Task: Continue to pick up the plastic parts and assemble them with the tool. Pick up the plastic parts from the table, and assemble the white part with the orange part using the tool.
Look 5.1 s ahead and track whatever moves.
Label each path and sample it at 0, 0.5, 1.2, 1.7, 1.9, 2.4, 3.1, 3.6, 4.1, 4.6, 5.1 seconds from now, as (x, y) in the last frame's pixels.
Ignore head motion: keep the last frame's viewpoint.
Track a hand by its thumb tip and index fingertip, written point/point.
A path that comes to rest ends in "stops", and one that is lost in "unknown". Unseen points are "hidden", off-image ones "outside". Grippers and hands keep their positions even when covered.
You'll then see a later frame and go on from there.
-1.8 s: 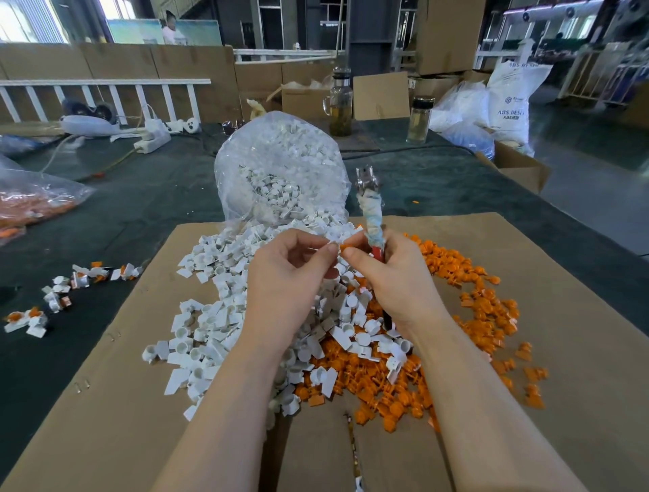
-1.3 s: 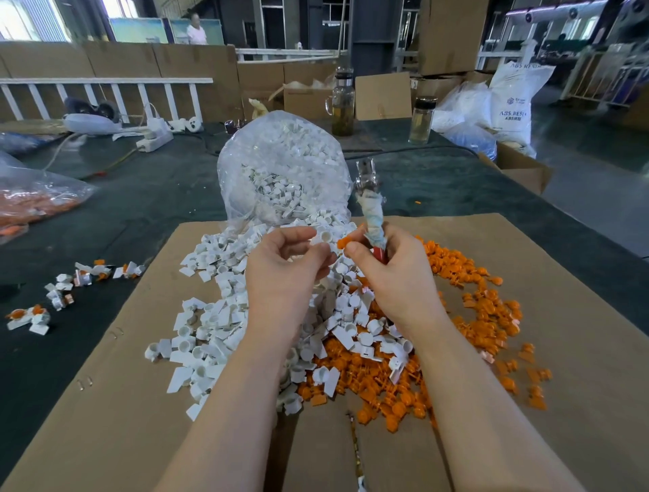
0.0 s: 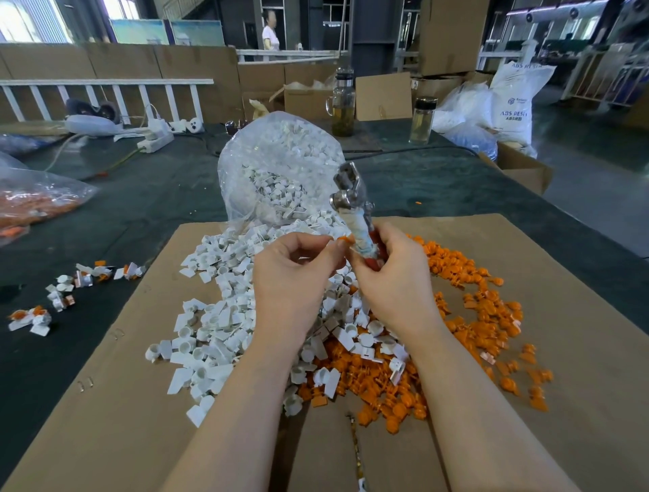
metal pliers with taped red handles: (356, 217) (356, 232) (345, 242) (357, 215) (358, 215) (339, 247) (333, 253) (381, 227) (398, 245) (383, 253) (380, 252)
white plastic part: (336, 240) (316, 233) (307, 232) (334, 245) (335, 245) (303, 228) (298, 224) (177, 245) (162, 250) (146, 255) (146, 255)
orange plastic part: (347, 239) (322, 234) (313, 232) (339, 245) (340, 245) (309, 231) (303, 228) (167, 244) (160, 247) (153, 251) (153, 251)
white plastic part: hidden hidden hidden hidden hidden hidden hidden hidden hidden (310, 274) (303, 250)
left hand: (342, 242)/(334, 241) (318, 232)/(312, 232) (310, 230)/(305, 230) (336, 241)/(333, 243) (337, 242)/(334, 243) (305, 232)/(302, 231) (296, 229)/(295, 229) (179, 246)/(181, 243) (162, 253)/(166, 248) (335, 267)/(317, 261) (318, 247)/(321, 245)
right hand: (347, 249)/(350, 240) (346, 271)/(347, 265) (338, 280)/(343, 279) (343, 244)/(350, 253) (343, 245)/(350, 252) (333, 285)/(337, 280) (343, 288)/(332, 294) (379, 253)/(388, 268) (407, 272)/(414, 280) (392, 277)/(404, 284) (389, 279)/(398, 279)

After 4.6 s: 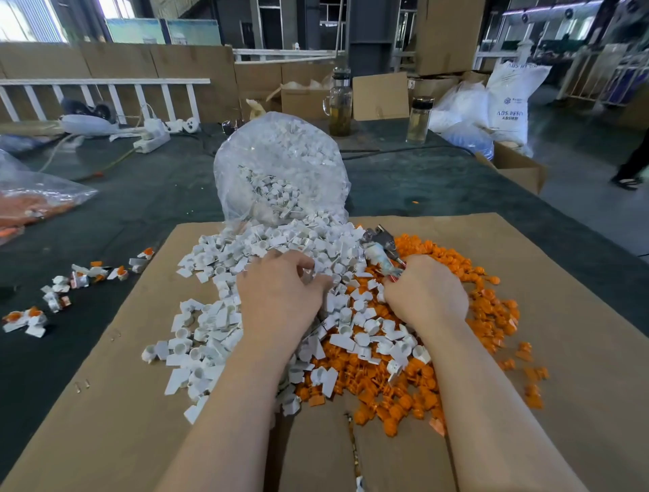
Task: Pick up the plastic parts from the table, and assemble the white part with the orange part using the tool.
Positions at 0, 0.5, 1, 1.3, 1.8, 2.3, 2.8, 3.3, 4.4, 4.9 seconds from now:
metal pliers with taped red handles: (380, 253) (377, 251) (387, 214) (371, 211) (356, 215) (354, 216) (351, 217) (341, 235) (333, 245) (389, 236)
white plastic part: (307, 274) (300, 250) (305, 233) (300, 230) (325, 238) (333, 241) (322, 239) (297, 229) (270, 219) (138, 272)
orange plastic part: hidden hidden (373, 247) (347, 240) (337, 238) (342, 240) (332, 241) (307, 229) (278, 217) (131, 277)
left hand: (332, 267)/(315, 261) (315, 246)/(318, 245) (308, 230)/(305, 231) (309, 231)/(301, 230) (328, 241)/(326, 239) (336, 243)/(340, 239) (328, 239)/(324, 240) (305, 231)/(299, 229) (278, 223)/(274, 222) (141, 282)/(147, 267)
right hand: (390, 276)/(401, 283) (387, 278)/(395, 278) (376, 248)/(384, 256) (352, 239)/(357, 239) (340, 243)/(352, 241) (340, 245)/(350, 241) (341, 255)/(339, 247) (337, 280)/(338, 274) (332, 277)/(334, 276) (393, 261)/(401, 272)

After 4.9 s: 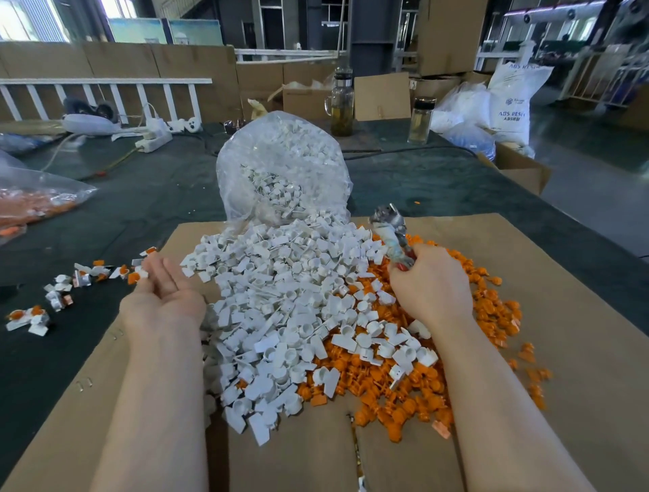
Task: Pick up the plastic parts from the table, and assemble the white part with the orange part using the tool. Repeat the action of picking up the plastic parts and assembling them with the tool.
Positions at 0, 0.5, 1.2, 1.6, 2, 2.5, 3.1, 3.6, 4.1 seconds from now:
metal pliers with taped red handles: (391, 236) (390, 253) (384, 255) (384, 255) (391, 218) (370, 213) stops
white plastic part: hidden hidden hidden (292, 277) (296, 244) (325, 244) (328, 240) (334, 236) (339, 241)
orange plastic part: hidden hidden hidden hidden (385, 248) (354, 242) (340, 239) (345, 234) (348, 236)
left hand: (144, 281)/(150, 266) (245, 230)/(240, 233) (297, 269)/(293, 265) (297, 272)/(299, 264) (309, 242)/(301, 232) (334, 246)/(328, 242) (333, 247)/(327, 245) (347, 246)/(345, 248) (346, 247)/(342, 248)
right hand: (395, 261)/(404, 273) (402, 276)/(412, 276) (391, 281)/(403, 281) (395, 281)/(406, 283) (382, 247)/(386, 253) (343, 245)/(353, 238) (344, 238)/(353, 232) (346, 233)/(359, 234) (350, 236)/(359, 233)

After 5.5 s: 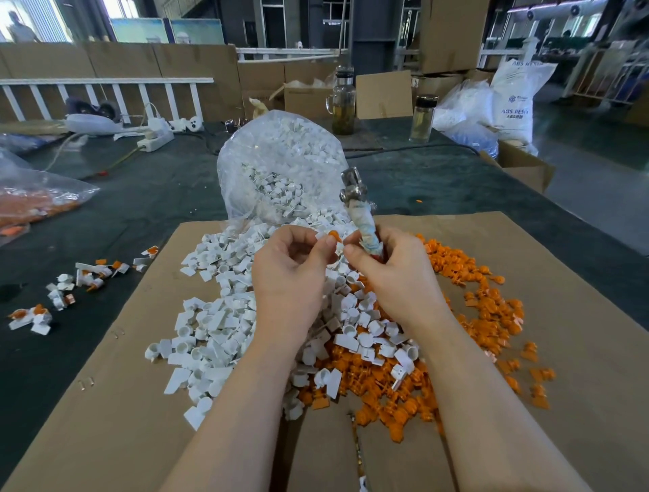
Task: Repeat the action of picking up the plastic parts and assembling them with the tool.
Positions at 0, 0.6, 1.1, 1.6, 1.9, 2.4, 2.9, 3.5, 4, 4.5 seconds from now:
metal pliers with taped red handles: (361, 214) (347, 240) (358, 217) (358, 221) (358, 223) (349, 236) (341, 249) (340, 250) (407, 233) (399, 252)
white plastic part: (327, 236) (307, 228) (333, 242) (318, 234) (308, 230) (303, 227) (300, 225) (298, 224) (220, 256) (141, 287)
orange plastic part: (334, 235) (316, 229) (340, 242) (327, 234) (319, 230) (314, 227) (311, 225) (309, 225) (228, 258) (148, 291)
left hand: (329, 234)/(323, 241) (312, 228)/(306, 234) (335, 241)/(328, 245) (322, 236)/(316, 240) (318, 234)/(312, 238) (313, 229)/(308, 234) (310, 227)/(306, 232) (307, 230)/(305, 234) unknown
right hand: (344, 243)/(346, 244) (336, 271)/(344, 269) (339, 244)/(349, 251) (345, 250)/(350, 251) (347, 254)/(351, 254) (342, 271)/(345, 265) (339, 284)/(338, 278) (344, 283)/(340, 282) (406, 258)/(410, 267) (411, 278)/(420, 276)

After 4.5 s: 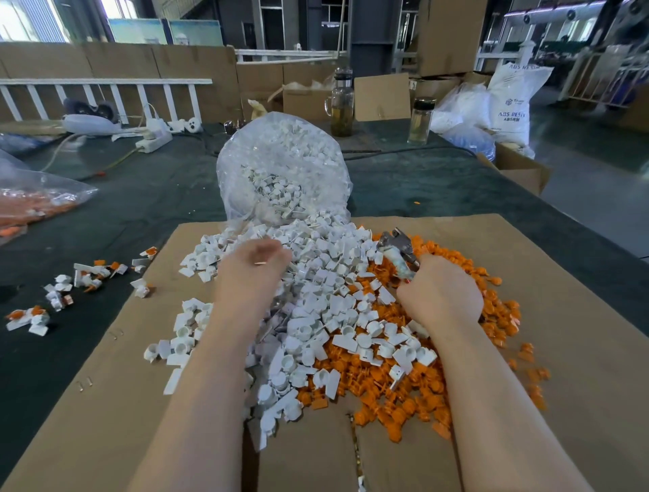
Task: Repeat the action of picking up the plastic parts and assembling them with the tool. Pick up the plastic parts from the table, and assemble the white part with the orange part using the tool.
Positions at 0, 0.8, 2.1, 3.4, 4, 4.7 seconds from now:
metal pliers with taped red handles: (398, 254) (385, 241) (394, 209) (369, 216) (361, 217) (352, 249)
white plastic part: hidden (301, 267) (324, 244) (338, 239) (325, 239) (308, 233)
orange plastic part: hidden hidden (360, 238) (348, 237) (335, 238) (319, 232)
left hand: (286, 243)/(281, 235) (301, 272)/(301, 258) (324, 232)/(323, 238) (343, 244)/(339, 238) (330, 237)/(326, 238) (312, 231)/(309, 230)
right hand: (409, 280)/(417, 277) (388, 268)/(395, 263) (363, 237)/(364, 236) (346, 235)/(354, 231) (344, 251)/(343, 240) (343, 287)/(343, 277)

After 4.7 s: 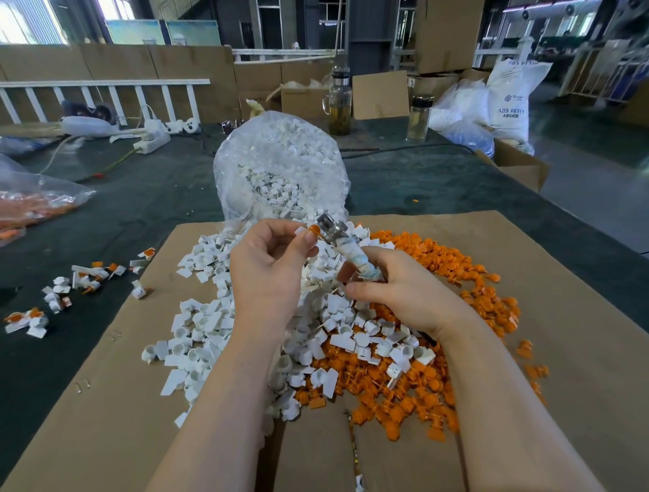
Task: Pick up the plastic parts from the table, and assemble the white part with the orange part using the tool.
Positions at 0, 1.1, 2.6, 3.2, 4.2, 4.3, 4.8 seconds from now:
metal pliers with taped red handles: (349, 248) (358, 233) (381, 253) (374, 230) (356, 220) (354, 222) (343, 227)
white plastic part: (302, 231) (213, 229) (66, 312) stops
orange plastic part: (313, 230) (204, 223) (59, 306) stops
white plastic part: hidden hidden (311, 281) (308, 249) (329, 239) (328, 239) (326, 244)
left hand: (309, 230)/(305, 229) (215, 232)/(215, 228) (313, 274)/(308, 276) (309, 242)/(304, 250) (337, 244)/(329, 242) stops
right hand: (340, 285)/(340, 275) (353, 262)/(354, 265) (392, 275)/(405, 281) (367, 253)/(378, 246) (339, 237)/(350, 234) (338, 239)/(348, 234) (338, 253)/(340, 233)

